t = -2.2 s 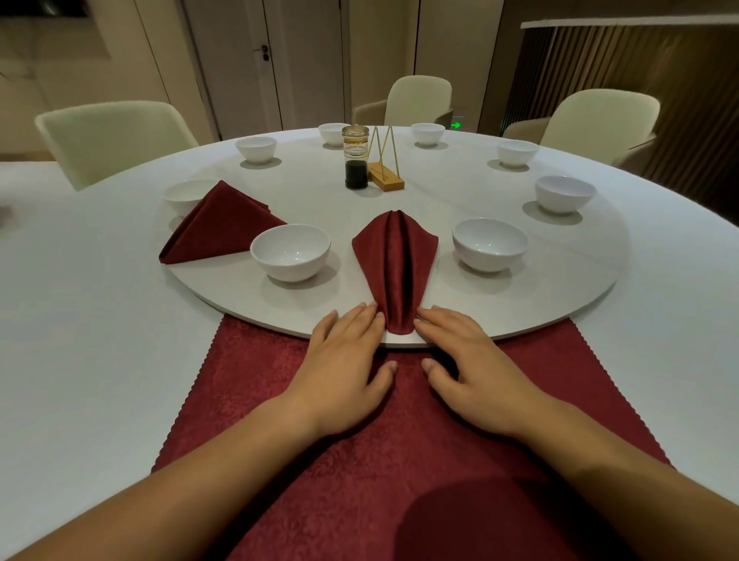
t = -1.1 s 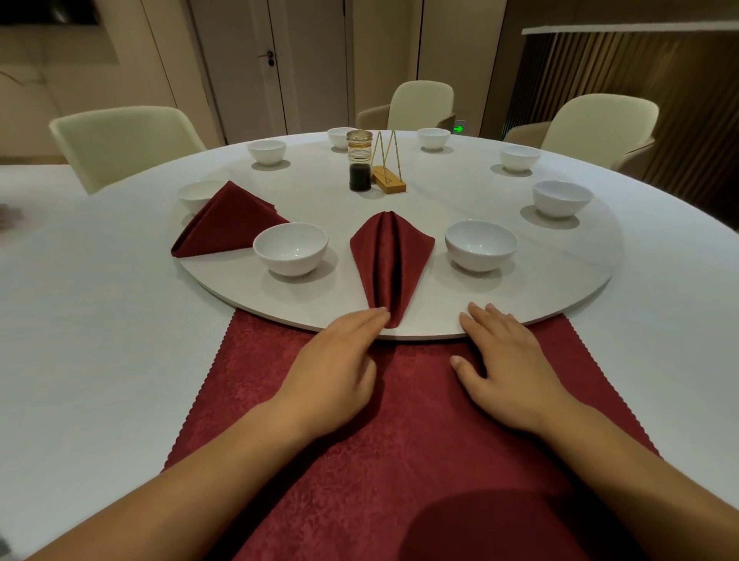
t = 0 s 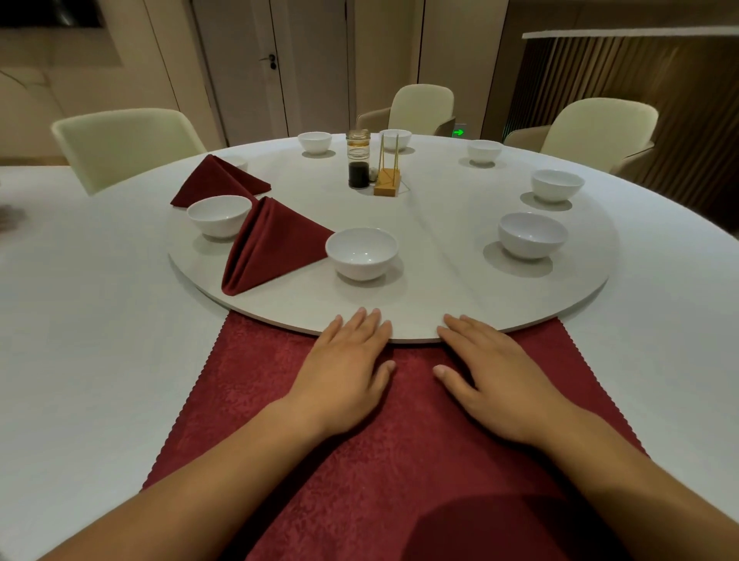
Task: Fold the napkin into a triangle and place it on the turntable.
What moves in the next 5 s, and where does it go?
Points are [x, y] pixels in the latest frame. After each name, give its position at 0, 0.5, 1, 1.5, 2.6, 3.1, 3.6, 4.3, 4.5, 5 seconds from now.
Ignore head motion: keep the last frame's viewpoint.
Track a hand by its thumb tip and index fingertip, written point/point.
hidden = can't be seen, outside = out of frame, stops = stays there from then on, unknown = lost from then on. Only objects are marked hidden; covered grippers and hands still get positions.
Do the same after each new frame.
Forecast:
red cloth napkin: [398, 449] [398, 449] [398, 449] [398, 449] [401, 445] [399, 446] [399, 431] [412, 446] [410, 467] [395, 453]
left hand: [392, 356]/[390, 312] [350, 341]/[346, 309] [382, 407]/[380, 362] outside/[394, 441] [412, 559]/[393, 443] outside/[406, 469] outside outside outside [364, 473]/[334, 496]
right hand: [435, 363]/[437, 318] [448, 351]/[452, 305] [453, 389]/[449, 336] outside outside outside outside outside outside [456, 538]/[447, 496]

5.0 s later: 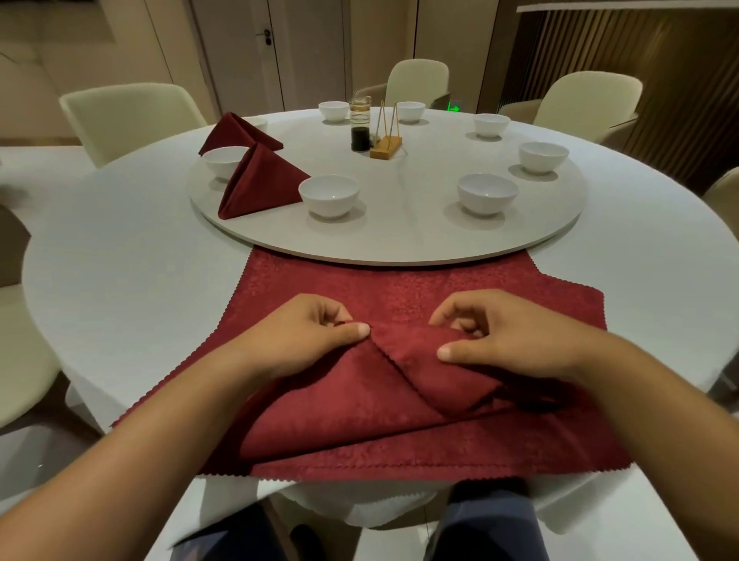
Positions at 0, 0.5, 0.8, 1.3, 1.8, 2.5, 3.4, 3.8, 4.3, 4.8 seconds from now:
red cloth napkin: [393, 353] [400, 356] [403, 353] [405, 359] [405, 357] [388, 329] [392, 309] [391, 339] [401, 337] [401, 335]
left hand: [370, 328]/[348, 348] [390, 337]/[387, 331] [402, 375]/[408, 321] [408, 373]/[412, 338] [407, 376]/[410, 333] [379, 315]/[371, 288] [406, 351]/[406, 340] [406, 398]/[406, 378] [413, 384]/[408, 335] [411, 359]/[411, 332]
right hand: [433, 357]/[428, 336] [418, 294]/[439, 302] [427, 276]/[434, 291] [421, 323]/[423, 272] [410, 330]/[398, 301] [407, 316]/[401, 307] [447, 328]/[440, 328] [438, 387]/[427, 369] [438, 373]/[433, 332] [439, 359]/[432, 317]

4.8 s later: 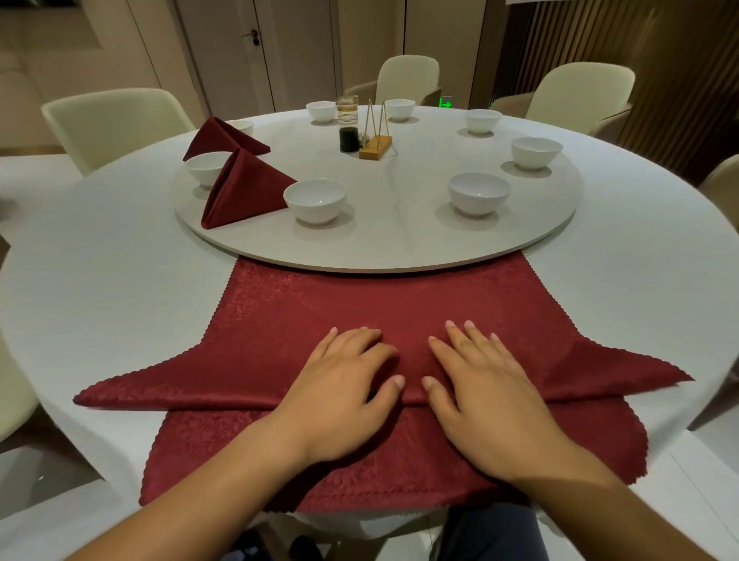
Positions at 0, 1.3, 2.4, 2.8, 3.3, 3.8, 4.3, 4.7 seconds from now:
red cloth napkin: [395, 345] [384, 348] [387, 349] [396, 352] [389, 355] [387, 353] [394, 356] [379, 350]
left hand: [402, 377]/[403, 345] [450, 372]/[449, 339] [476, 381]/[480, 333] [481, 382]/[481, 328] [482, 383]/[480, 328] [488, 383]/[480, 327] [457, 365]/[465, 327] [436, 450]/[426, 368]
right hand: [432, 376]/[424, 328] [635, 356]/[637, 345] [654, 356]/[635, 368] [499, 428]/[479, 383] [656, 392]/[624, 347] [646, 370]/[646, 364] [483, 392]/[470, 388] [452, 387]/[472, 389]

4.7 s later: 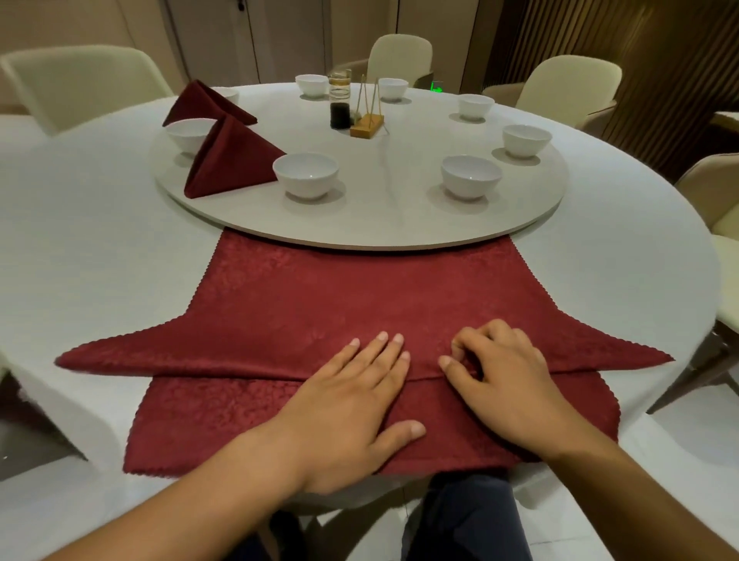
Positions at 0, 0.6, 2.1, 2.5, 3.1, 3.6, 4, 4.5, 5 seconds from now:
red cloth napkin: [369, 324] [333, 326] [330, 326] [354, 340] [431, 346] [458, 351] [459, 360] [460, 358] [457, 350]
left hand: [423, 419]/[415, 342] [316, 409]/[311, 338] [252, 367]/[262, 363] [240, 393]/[246, 387] [305, 328]/[300, 328] [346, 301]/[331, 295] [341, 321]/[323, 321] [357, 296]/[362, 272] [355, 294]/[347, 266]
right hand: [440, 360]/[459, 364] [322, 356]/[339, 354] [303, 383]/[312, 380] [369, 405]/[376, 415] [417, 430]/[425, 424] [427, 413]/[444, 432] [452, 445]/[495, 465] [453, 426]/[476, 444] [457, 398]/[465, 410]

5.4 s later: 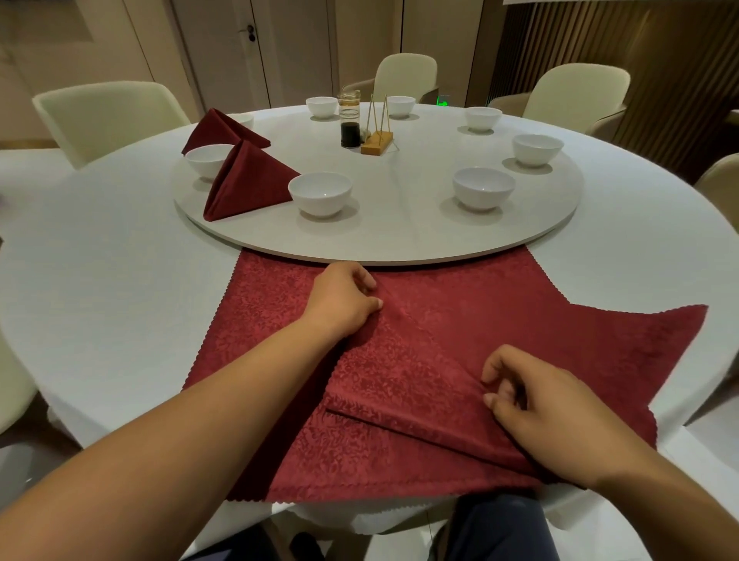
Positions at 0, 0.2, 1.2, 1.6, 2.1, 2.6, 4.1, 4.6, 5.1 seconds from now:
red cloth napkin: [485, 359] [485, 358] [485, 362] [490, 371] [493, 377] [498, 379] [429, 379] [413, 379] [364, 363]
left hand: [382, 303]/[372, 289] [376, 302]/[378, 283] [392, 413]/[401, 354] [390, 419]/[397, 352] [393, 420]/[398, 353] [473, 463]/[472, 440] [362, 452]/[359, 456] [389, 456]/[386, 437] [387, 403]/[390, 368]
right hand: [485, 396]/[488, 390] [484, 397]/[479, 395] [486, 397]/[476, 400] [430, 430]/[452, 438] [522, 451]/[502, 443] [523, 498]/[510, 455] [535, 447]/[521, 434] [510, 359]/[498, 359] [363, 346]/[364, 329]

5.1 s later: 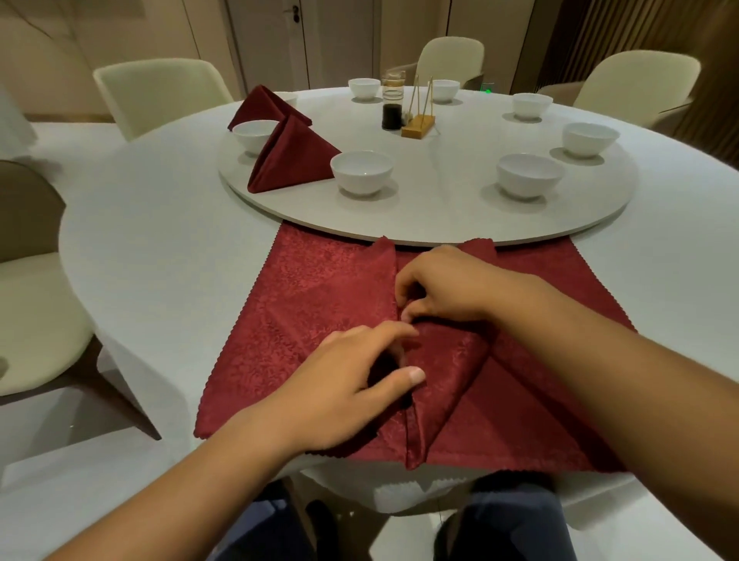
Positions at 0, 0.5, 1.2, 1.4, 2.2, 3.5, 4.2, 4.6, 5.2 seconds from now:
red cloth napkin: [398, 335] [405, 331] [462, 338] [487, 345] [490, 348] [483, 339] [490, 345] [489, 350] [491, 352]
left hand: [422, 372]/[425, 341] [432, 402]/[431, 355] [429, 387]/[449, 342] [402, 366]/[442, 349] [434, 393]/[440, 343] [439, 415]/[436, 342] [443, 404]/[440, 340] [435, 407]/[436, 339] [437, 417]/[441, 345]
right hand: [397, 321]/[398, 305] [459, 282]/[483, 278] [553, 355]/[565, 321] [535, 410]/[556, 349] [554, 319]/[569, 323] [449, 449]/[455, 395] [477, 458]/[467, 398] [532, 478]/[519, 425] [438, 433]/[439, 422]

